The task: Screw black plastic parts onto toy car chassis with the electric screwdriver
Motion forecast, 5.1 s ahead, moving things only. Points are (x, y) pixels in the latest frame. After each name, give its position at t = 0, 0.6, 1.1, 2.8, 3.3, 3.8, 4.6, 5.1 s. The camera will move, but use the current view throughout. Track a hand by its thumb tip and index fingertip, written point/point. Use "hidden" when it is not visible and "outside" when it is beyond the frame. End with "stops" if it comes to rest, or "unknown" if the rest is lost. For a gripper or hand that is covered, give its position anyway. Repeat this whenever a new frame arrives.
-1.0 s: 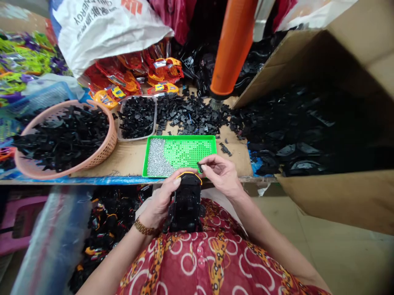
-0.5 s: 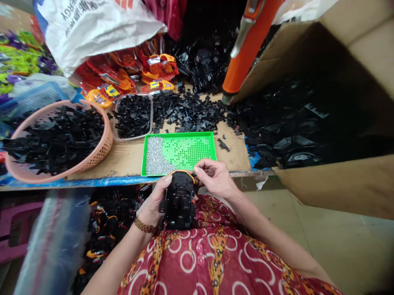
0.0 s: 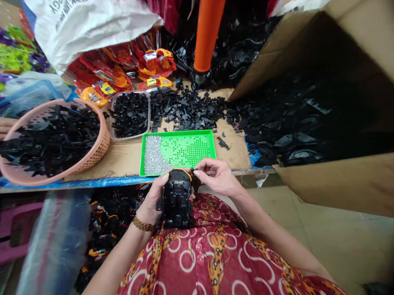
black and orange toy car chassis: (178, 199) (178, 199) (179, 200) hidden (190, 205) (191, 205) (191, 205) (186, 203)
right hand: (192, 174)/(196, 174) (193, 178)/(192, 175) (196, 181)/(193, 177) (198, 187)/(204, 190) (199, 183)/(201, 185) (194, 170)/(192, 166) (194, 190)/(199, 177) (190, 183)/(197, 175)

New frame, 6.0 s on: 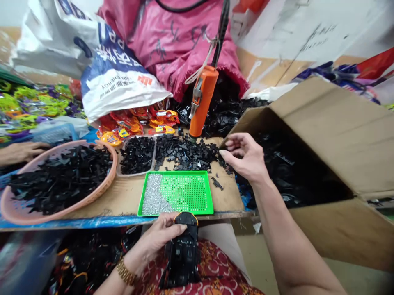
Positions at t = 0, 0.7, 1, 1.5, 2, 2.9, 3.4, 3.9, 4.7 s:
black and orange toy car chassis: (183, 250) (178, 249) (175, 248) (177, 240) (174, 234) (174, 235) (176, 241) stops
orange electric screwdriver: (203, 102) (220, 121) (224, 130) (215, 148) (200, 148) (199, 149) (198, 178) (197, 183) (196, 192)
left hand: (190, 228)/(193, 229) (182, 228)/(187, 228) (179, 229)/(182, 229) (181, 221)/(185, 221) (179, 217)/(184, 218) (177, 218)/(183, 218) (179, 222)/(183, 223) (181, 226)/(177, 230) (181, 226)/(178, 229)
right hand: (215, 155)/(224, 142) (198, 134)/(207, 122) (199, 152)/(199, 138) (190, 167)/(195, 154) (180, 160)/(187, 151) (178, 162)/(186, 153) (188, 168)/(195, 163) unknown

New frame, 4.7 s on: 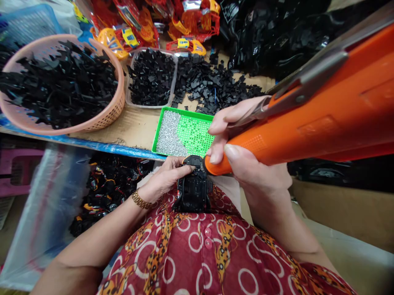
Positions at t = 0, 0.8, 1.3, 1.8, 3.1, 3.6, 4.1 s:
orange electric screwdriver: (314, 119) (359, 75) hidden (291, 54) (279, 65) hidden hidden
left hand: (200, 171)/(195, 173) (201, 169)/(198, 174) (201, 169)/(202, 171) (201, 165)/(202, 167) (197, 161)/(202, 168) (188, 160)/(186, 166) (184, 168)/(182, 147)

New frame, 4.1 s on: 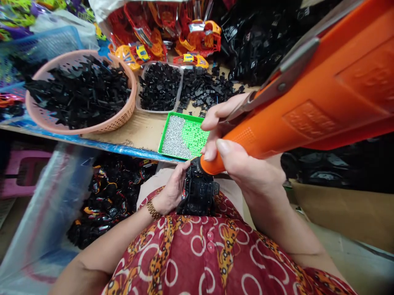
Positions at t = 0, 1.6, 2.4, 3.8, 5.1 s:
black and orange toy car chassis: (198, 188) hidden (194, 174) (193, 179) (197, 181)
orange electric screwdriver: (308, 111) (319, 85) (271, 78) (367, 47) (296, 104)
right hand: (206, 142)/(213, 120) (249, 106)/(262, 92) (223, 96)/(234, 83) (259, 83)/(277, 62) (221, 137)/(228, 90)

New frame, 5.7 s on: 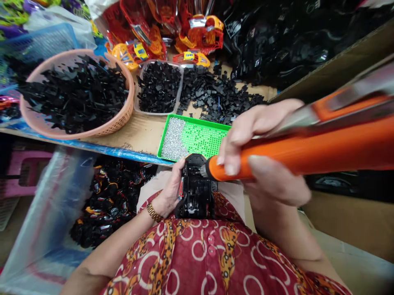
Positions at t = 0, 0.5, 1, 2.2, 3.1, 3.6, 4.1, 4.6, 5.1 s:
black and orange toy car chassis: (196, 188) (191, 184) (191, 182) (191, 183) (192, 187) (192, 188) (192, 192) (177, 174) (170, 160)
orange electric screwdriver: (317, 146) (305, 77) (277, 88) (267, 96) (302, 134) (302, 130) (307, 148) (312, 118) (325, 68)
left hand: (185, 160)/(192, 152) (184, 158)/(193, 156) (188, 153)/(191, 147) (185, 157)/(193, 155) (173, 165)/(176, 155) (179, 159)/(182, 156) (186, 161)/(191, 150) (161, 142)/(188, 146) (142, 131)/(173, 131)
right hand: (237, 162)/(270, 129) (228, 103)/(242, 83) (216, 104)/(231, 88) (212, 113)/(222, 100) unknown

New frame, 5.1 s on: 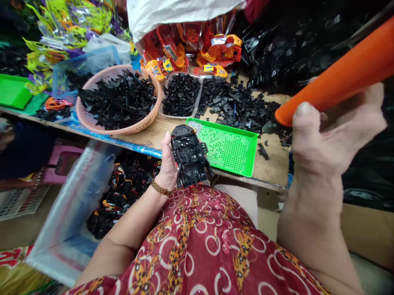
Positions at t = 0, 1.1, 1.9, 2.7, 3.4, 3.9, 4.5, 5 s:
black and orange toy car chassis: (190, 157) (188, 177) (186, 172) (199, 180) (213, 192) (209, 192) (217, 192) (218, 193)
orange electric screwdriver: (342, 78) (362, 9) stops
small black plastic part: hidden hidden hidden (216, 144) (238, 167) (227, 163) (224, 164) (229, 171)
left hand: (168, 129)/(194, 131) (184, 166)/(206, 152) (179, 159)/(203, 147) (203, 162)/(211, 154) (218, 172)/(220, 160) (214, 174)/(214, 163) (230, 168)/(228, 163) (234, 166)/(222, 171)
right hand: (296, 108)/(329, 74) (223, 134)/(220, 133) (215, 105)/(210, 108) (211, 145)/(211, 151) (232, 163)/(223, 159) (231, 164)/(225, 163) (232, 170)/(229, 177) (227, 170)/(224, 167)

